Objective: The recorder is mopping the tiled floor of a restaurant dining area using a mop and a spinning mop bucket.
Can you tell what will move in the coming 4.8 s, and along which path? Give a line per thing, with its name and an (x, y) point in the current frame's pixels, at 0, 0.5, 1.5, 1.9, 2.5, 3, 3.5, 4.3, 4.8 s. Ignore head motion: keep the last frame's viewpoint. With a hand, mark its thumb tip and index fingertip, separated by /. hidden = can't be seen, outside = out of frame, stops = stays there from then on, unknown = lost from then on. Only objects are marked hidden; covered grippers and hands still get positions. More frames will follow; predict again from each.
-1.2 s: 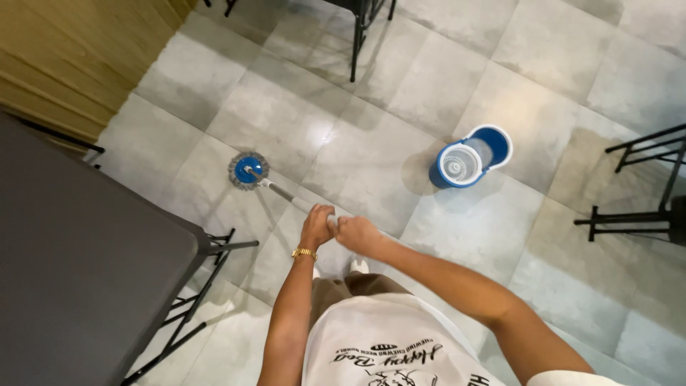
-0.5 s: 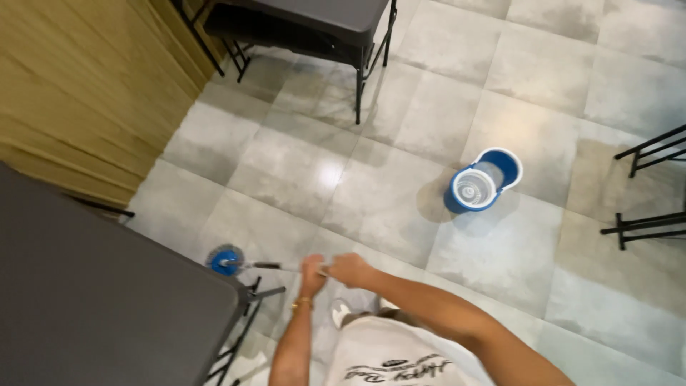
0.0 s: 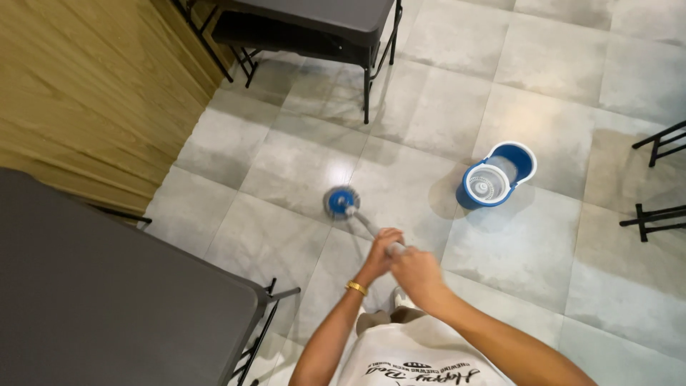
spin mop with round blue head and grey handle: (342, 203) (319, 142) (307, 178) (271, 203) (285, 201) (293, 177) (355, 216) (336, 241) (288, 336)
left hand: (407, 250)/(401, 248) (354, 261)/(344, 230) (336, 263)/(326, 249) (320, 266)/(312, 252) (311, 278)/(305, 263) (312, 291)/(300, 265) (377, 300)/(363, 266) (441, 266)/(431, 255) (382, 287)/(371, 288)
right hand: (406, 268)/(398, 268) (366, 226)/(360, 214) (411, 261)/(396, 235) (315, 240)/(315, 246) (341, 293)/(338, 277) (358, 264)/(354, 255) (367, 299)/(372, 301) (471, 260)/(459, 270) (379, 280)/(391, 289)

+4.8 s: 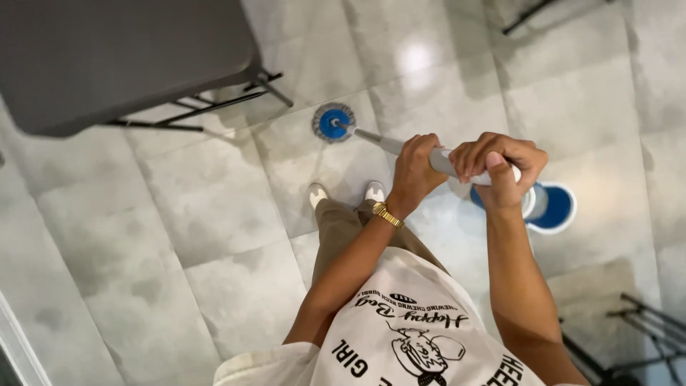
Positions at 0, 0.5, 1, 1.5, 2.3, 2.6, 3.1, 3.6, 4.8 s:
spin mop with round blue head and grey handle: (336, 123) (204, 149) (221, 119) (250, 124) (356, 175) (357, 171) (330, 179) (328, 178) (394, 264)
left hand: (443, 169)/(436, 159) (316, 209)/(307, 200) (311, 223)/(303, 205) (310, 215)/(307, 204) (359, 233)/(357, 220) (357, 184)/(357, 182) (342, 107)/(340, 105) (347, 134)/(348, 126) (462, 289)/(464, 284)
right hand: (487, 157)/(477, 177) (314, 233)/(310, 240) (285, 254)/(283, 260) (293, 251)/(293, 259) (321, 263)/(320, 271) (324, 199)/(322, 207) (293, 119)/(291, 132) (297, 107)/(296, 120) outside

